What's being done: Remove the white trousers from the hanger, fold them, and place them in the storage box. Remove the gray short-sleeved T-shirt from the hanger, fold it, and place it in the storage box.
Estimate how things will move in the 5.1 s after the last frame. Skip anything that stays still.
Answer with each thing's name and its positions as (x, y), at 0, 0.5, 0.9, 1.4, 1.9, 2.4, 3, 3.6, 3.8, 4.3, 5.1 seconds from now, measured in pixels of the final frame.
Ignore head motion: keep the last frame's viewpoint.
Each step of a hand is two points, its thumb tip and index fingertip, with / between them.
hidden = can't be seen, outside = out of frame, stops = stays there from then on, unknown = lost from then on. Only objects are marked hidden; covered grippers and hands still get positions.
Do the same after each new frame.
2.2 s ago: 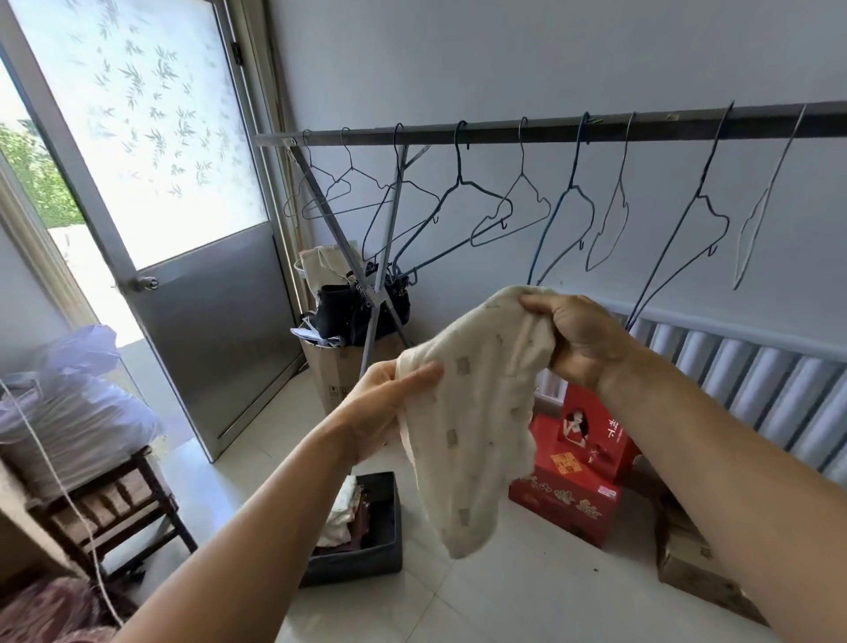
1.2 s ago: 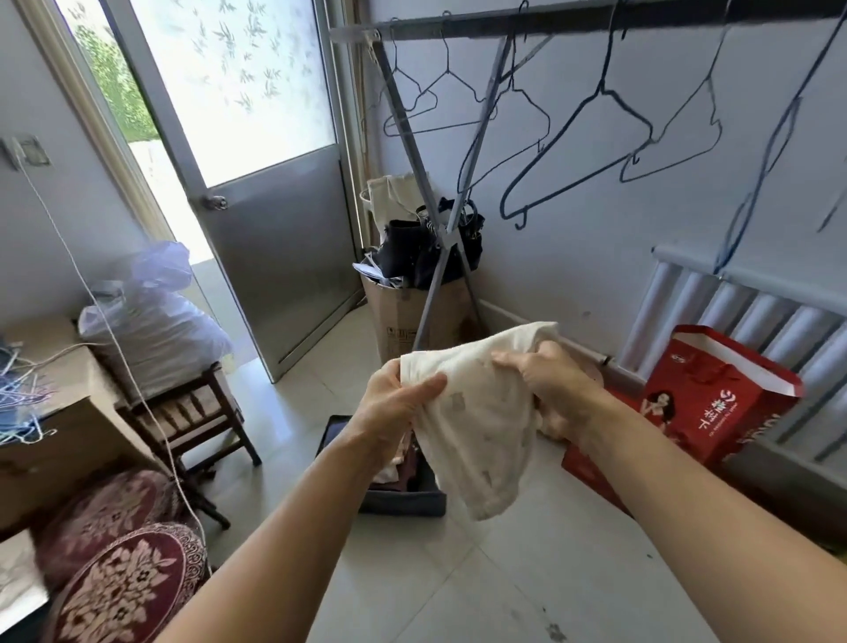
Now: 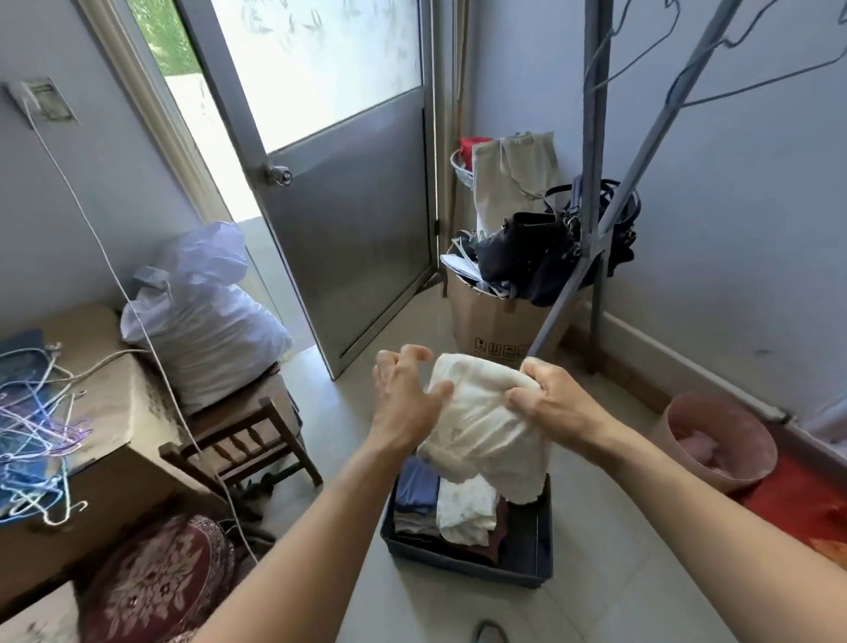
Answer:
white patterned trousers: (486, 424) (444, 347) (448, 388) (454, 478) (440, 495) (427, 486) (418, 476) (418, 476) (418, 476) (418, 476) hidden
left hand: (449, 378)/(432, 357) (438, 340)/(463, 353) (410, 347)/(438, 368) (427, 453)/(426, 438) (417, 489)/(427, 463) (408, 474)/(407, 464) (446, 451)/(446, 448) (518, 440)/(523, 436) (568, 491)/(575, 484) outside unknown
right hand: (509, 394)/(520, 397) (445, 346)/(447, 350) (440, 341)/(432, 367) (462, 448)/(456, 457) (452, 485)/(448, 479) (441, 476)/(450, 470) (460, 448)/(454, 450) (535, 453)/(528, 458) (601, 495)/(592, 500) outside unknown

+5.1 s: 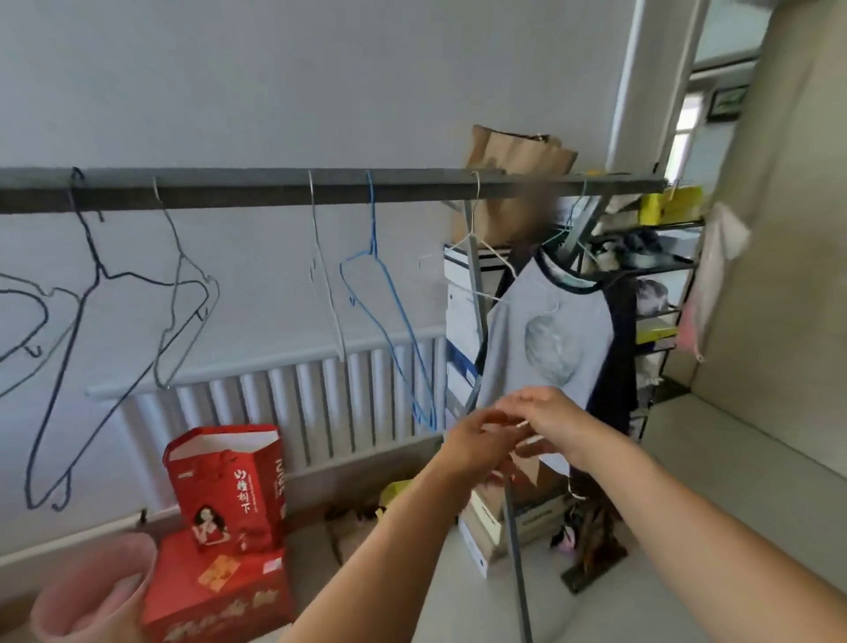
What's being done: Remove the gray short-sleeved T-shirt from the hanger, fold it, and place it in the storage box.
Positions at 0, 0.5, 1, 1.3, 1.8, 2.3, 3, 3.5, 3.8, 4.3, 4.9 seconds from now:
gray shirt with black sleeves: (556, 347) (576, 348) (556, 342) (570, 350) (589, 492) (523, 489) (464, 493) (489, 480) (472, 474) (452, 467) (474, 451)
green wire hanger: (572, 245) (574, 231) (573, 214) (574, 220) (550, 347) (511, 364) (495, 366) (537, 374) (545, 349) (548, 291) (508, 246)
left hand: (521, 429)/(519, 425) (564, 304)/(544, 287) (526, 295)/(524, 291) (561, 338)/(561, 341) (502, 393)/(505, 391) (487, 363)/(486, 378) (474, 370)/(475, 390) (452, 365)/(457, 384) (456, 361)/(460, 379) (430, 350)/(439, 365) (439, 333)/(447, 350)
right hand: (499, 406)/(493, 416) (608, 256)/(609, 251) (612, 264)/(603, 268) (608, 257)/(606, 272) (603, 366)/(600, 376) (550, 394)/(544, 402) (520, 376)/(507, 371) (569, 377)/(560, 385) (571, 353)/(563, 364) (578, 290)/(571, 301) (535, 244)/(525, 251)

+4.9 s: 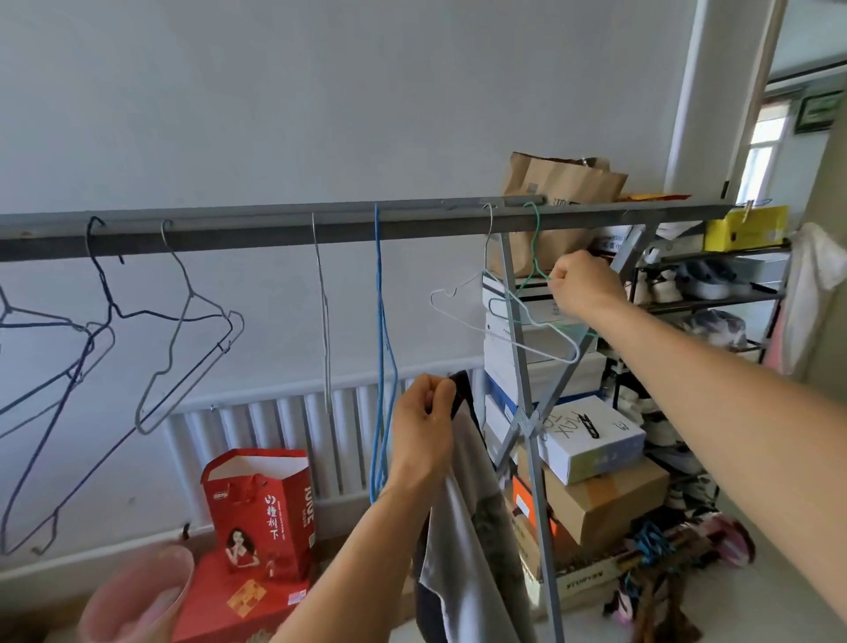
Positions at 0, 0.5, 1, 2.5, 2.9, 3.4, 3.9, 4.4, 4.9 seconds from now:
gray shirt with black sleeves: (470, 530) (390, 622) outside hidden hidden hidden hidden hidden hidden
green wire hanger: (535, 281) (517, 291) (517, 291) hidden hidden hidden hidden hidden hidden
left hand: (445, 381)/(455, 400) (403, 444)/(408, 470) outside unknown
right hand: (565, 279)/(554, 287) (432, 469)/(426, 463) outside unknown

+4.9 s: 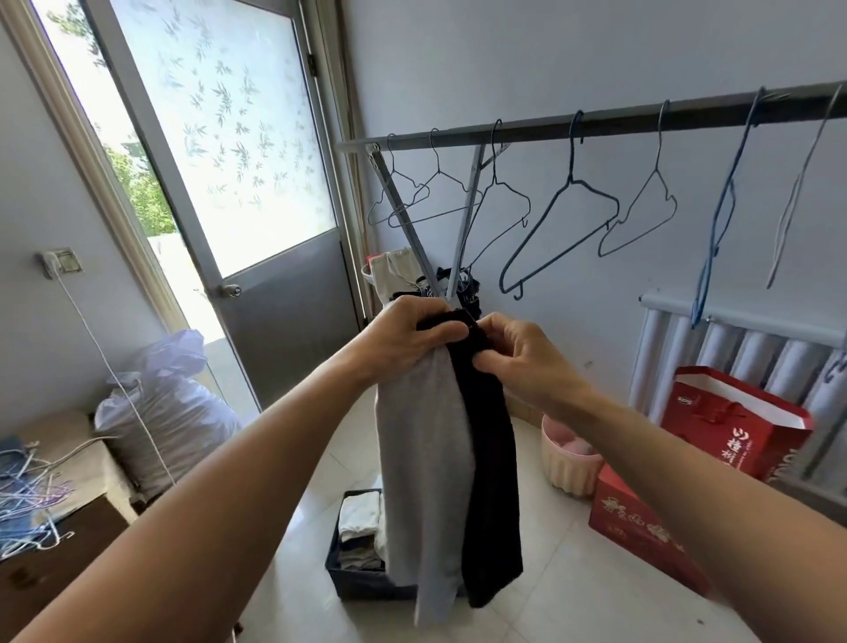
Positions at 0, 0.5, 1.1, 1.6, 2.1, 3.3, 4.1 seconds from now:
gray shirt with black sleeves: (443, 464) (428, 453) (348, 373) (303, 321) (298, 321) (354, 330) (352, 320)
left hand: (466, 329)/(458, 341) (446, 314)/(434, 321) (353, 266)/(343, 285) (320, 223)/(338, 234) (309, 215)/(313, 230) (344, 281)/(342, 268) (345, 282)/(349, 292)
right hand: (472, 355)/(460, 343) (477, 391)/(483, 400) (422, 297)/(426, 310) (328, 261)/(338, 281) (298, 256)/(302, 260) (357, 290)/(353, 276) (357, 261)/(358, 278)

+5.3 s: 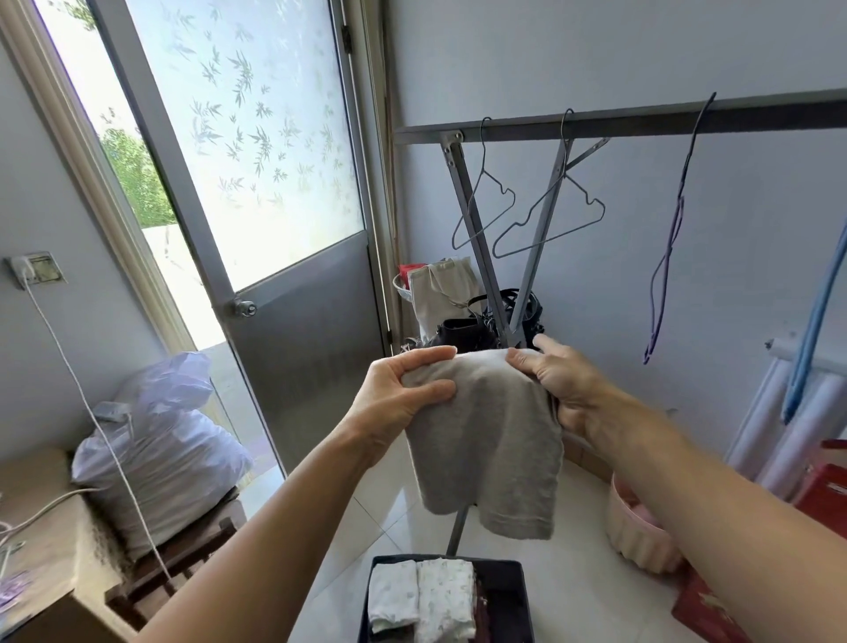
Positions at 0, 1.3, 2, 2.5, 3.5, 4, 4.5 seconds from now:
gray shirt with black sleeves: (484, 437) (462, 401) (456, 406) (443, 455) (394, 505) (398, 572) (394, 586)
left hand: (461, 391)/(456, 352) (415, 347)/(429, 361) (438, 379)/(481, 416) (411, 430)/(421, 442) (380, 521)/(383, 496) (384, 595)/(384, 562) (378, 618)/(377, 583)
right hand: (501, 354)/(514, 343) (504, 380)/(475, 387) (445, 487)/(449, 455) (467, 418)/(448, 436) (402, 506)/(402, 491) (411, 580)/(407, 557) (402, 598)/(403, 576)

